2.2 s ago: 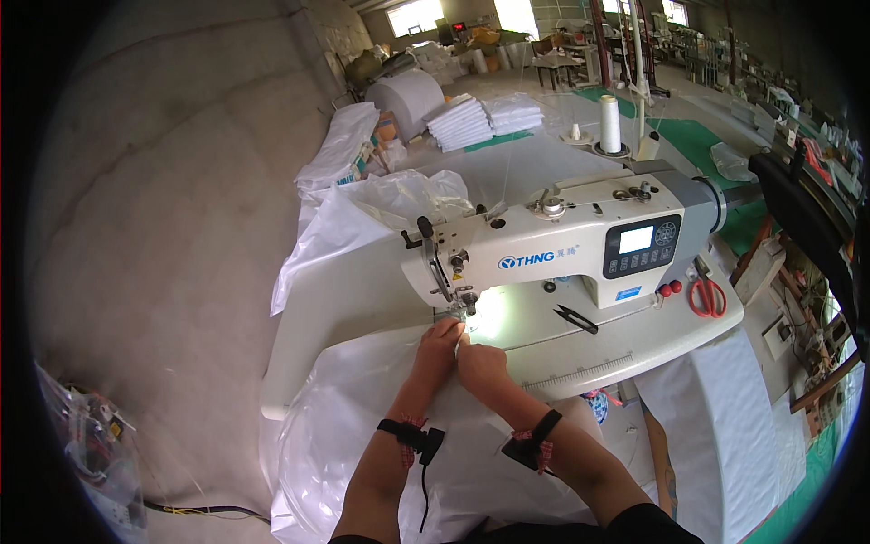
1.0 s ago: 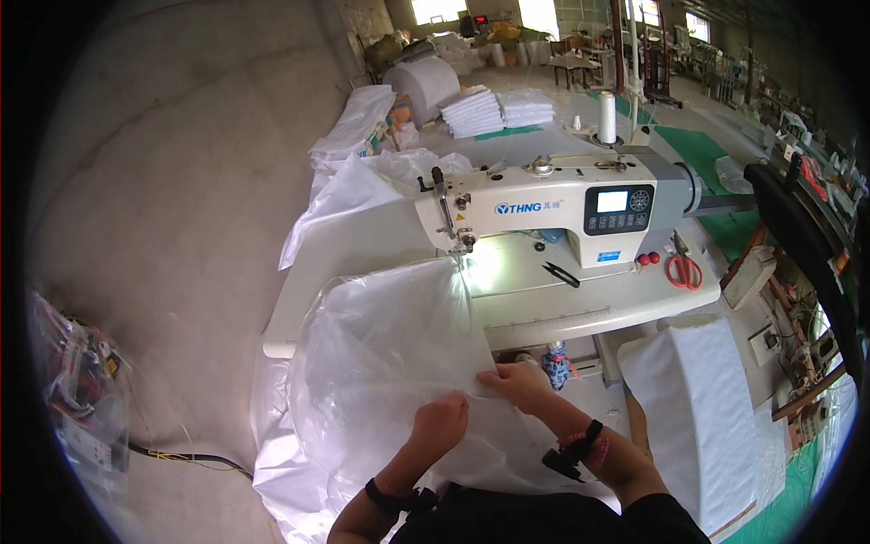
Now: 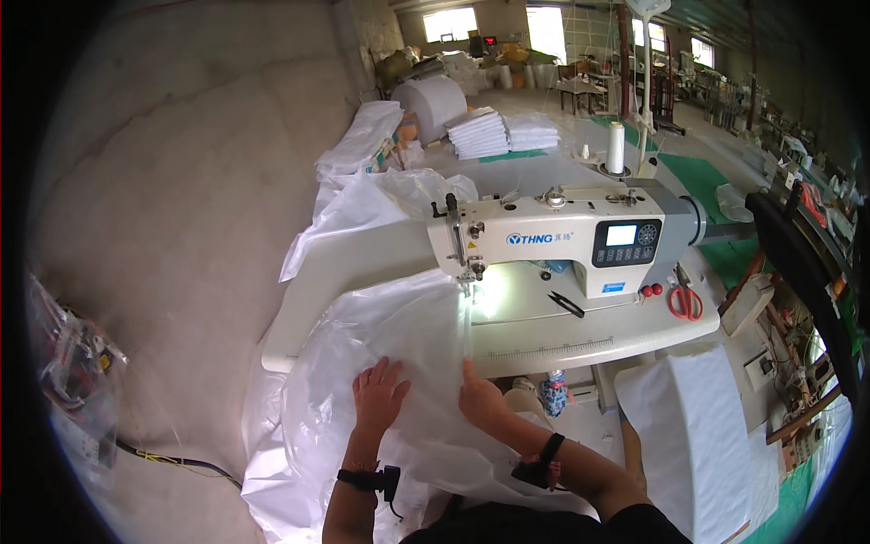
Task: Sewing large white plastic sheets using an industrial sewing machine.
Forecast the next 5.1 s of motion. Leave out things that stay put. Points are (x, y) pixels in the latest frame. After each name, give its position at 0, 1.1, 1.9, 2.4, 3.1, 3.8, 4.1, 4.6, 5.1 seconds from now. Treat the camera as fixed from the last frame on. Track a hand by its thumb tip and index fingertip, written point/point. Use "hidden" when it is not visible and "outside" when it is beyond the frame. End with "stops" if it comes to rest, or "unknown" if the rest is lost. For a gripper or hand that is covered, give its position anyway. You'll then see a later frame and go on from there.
large translucent white plastic sheet: (394, 374) (397, 356) (348, 372) (364, 383) (375, 364) (374, 373) (375, 366) (375, 346) (372, 340)
left hand: (407, 386)/(399, 366) (421, 345)/(416, 328) (300, 436)/(282, 416) (370, 497)/(366, 494) (413, 419)/(407, 416) (478, 474)/(467, 460) (468, 476)/(459, 461) (462, 465)/(456, 461) (468, 449)/(463, 443)
right hand: (467, 397)/(469, 379) (518, 402)/(540, 354) (438, 464)/(435, 444) (435, 424)/(436, 412) (452, 454)/(445, 460) (465, 421)/(476, 386) (468, 406)/(480, 372) (464, 382)/(476, 349) (467, 379)/(480, 344)

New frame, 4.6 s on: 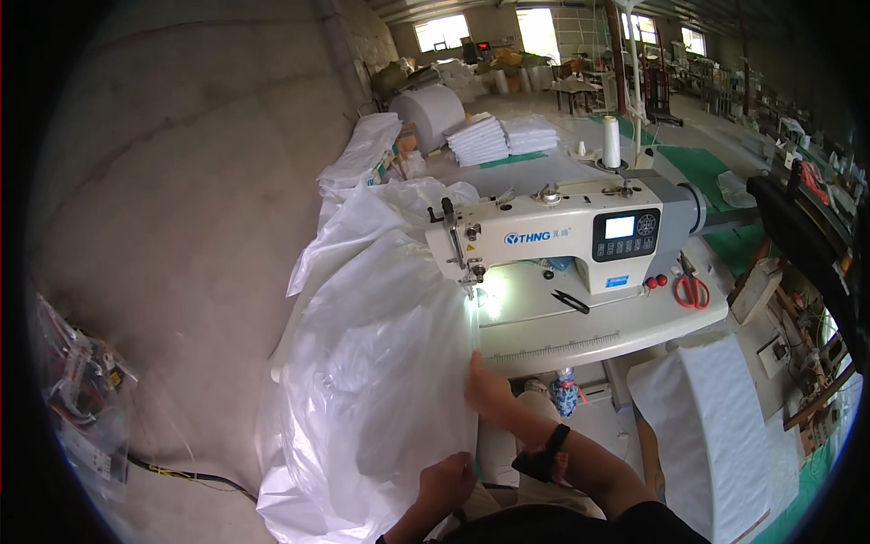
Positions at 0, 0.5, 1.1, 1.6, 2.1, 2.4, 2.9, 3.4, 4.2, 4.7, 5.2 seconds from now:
large translucent white plastic sheet: (381, 354) (378, 348) (387, 352) (391, 334) (390, 337) (384, 355) (389, 361) (385, 364) (379, 339) (371, 329) (374, 322)
left hand: (472, 469)/(466, 465) (477, 452)/(472, 446) (385, 405)/(386, 393) (373, 358)/(362, 341) (370, 354)/(367, 342) (428, 413)/(423, 413) (480, 445)/(474, 444) (493, 482)/(485, 482) (299, 452)/(288, 434) (302, 410)/(277, 387) (350, 402)/(324, 373)
right hand: (472, 386)/(482, 352) (474, 382)/(486, 347) (488, 430)/(487, 418) (476, 458)/(467, 454) (489, 474)/(481, 469) (493, 506)/(487, 500) (484, 418)/(492, 402) (493, 416)/(495, 394) (486, 438)/(482, 414) (482, 397)/(482, 377) (476, 340)/(479, 340)

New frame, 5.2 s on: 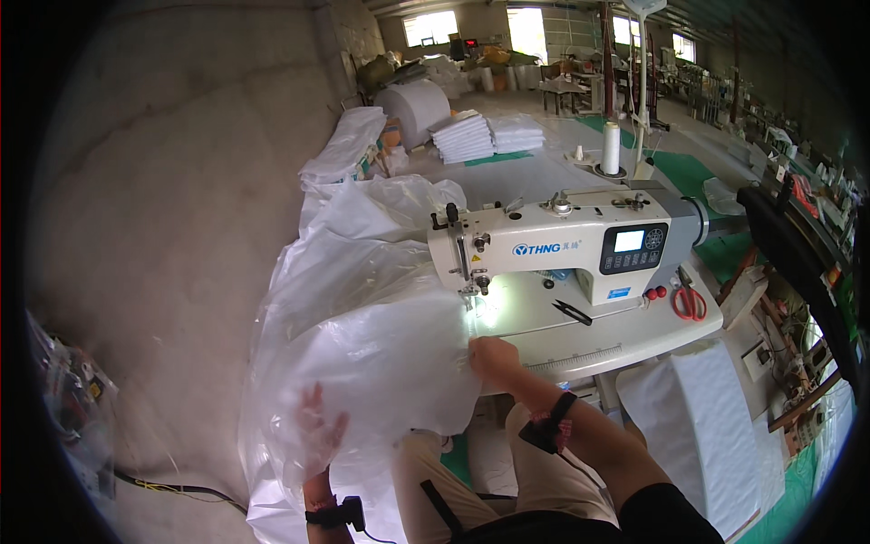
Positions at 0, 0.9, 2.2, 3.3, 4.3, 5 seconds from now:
large translucent white plastic sheet: (367, 333) (369, 329) (378, 341) (369, 331) (362, 302) (362, 308)
left hand: (343, 418)/(315, 389) (310, 410)/(328, 413) (506, 432)/(495, 431) (394, 390)/(385, 373) (383, 330)/(371, 313) (366, 344)/(361, 331)
right hand: (474, 351)/(477, 350) (491, 408)/(484, 413) (496, 408)/(485, 413) (492, 418)/(492, 386) (478, 345)/(478, 329) (484, 342)/(486, 340)

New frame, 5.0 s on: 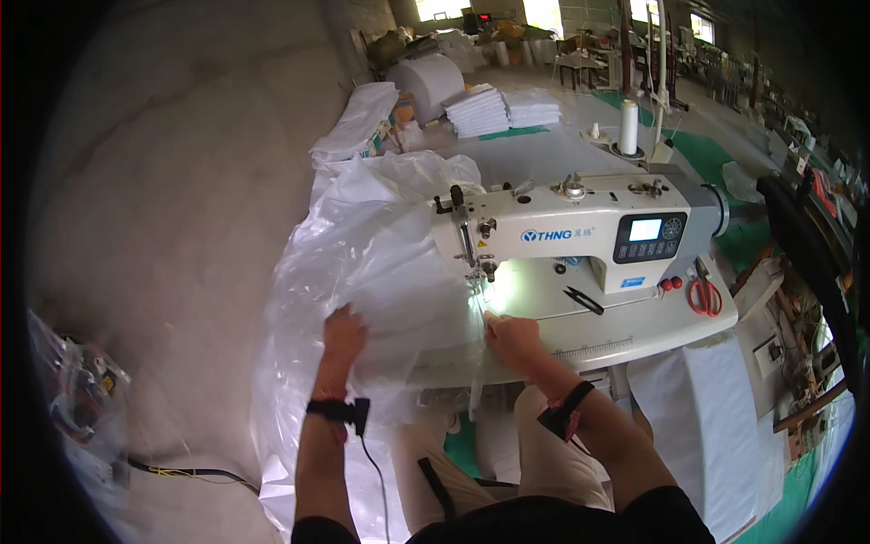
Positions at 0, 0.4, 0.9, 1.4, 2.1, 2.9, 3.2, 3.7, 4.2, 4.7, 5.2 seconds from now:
large translucent white plastic sheet: (367, 292) (366, 298) (366, 302) (369, 289) (364, 304) (363, 302) (361, 302) (369, 298) (370, 295) (367, 294) (360, 311)
left hand: (372, 328)/(367, 314) (401, 358)/(391, 334) (484, 380)/(487, 365) (467, 325)/(469, 321) (469, 323)/(470, 315) (469, 337)/(474, 323) (479, 347)/(483, 334) (486, 357)/(486, 343) (470, 330)/(462, 330) (467, 326)/(473, 316) (472, 341)/(485, 329)

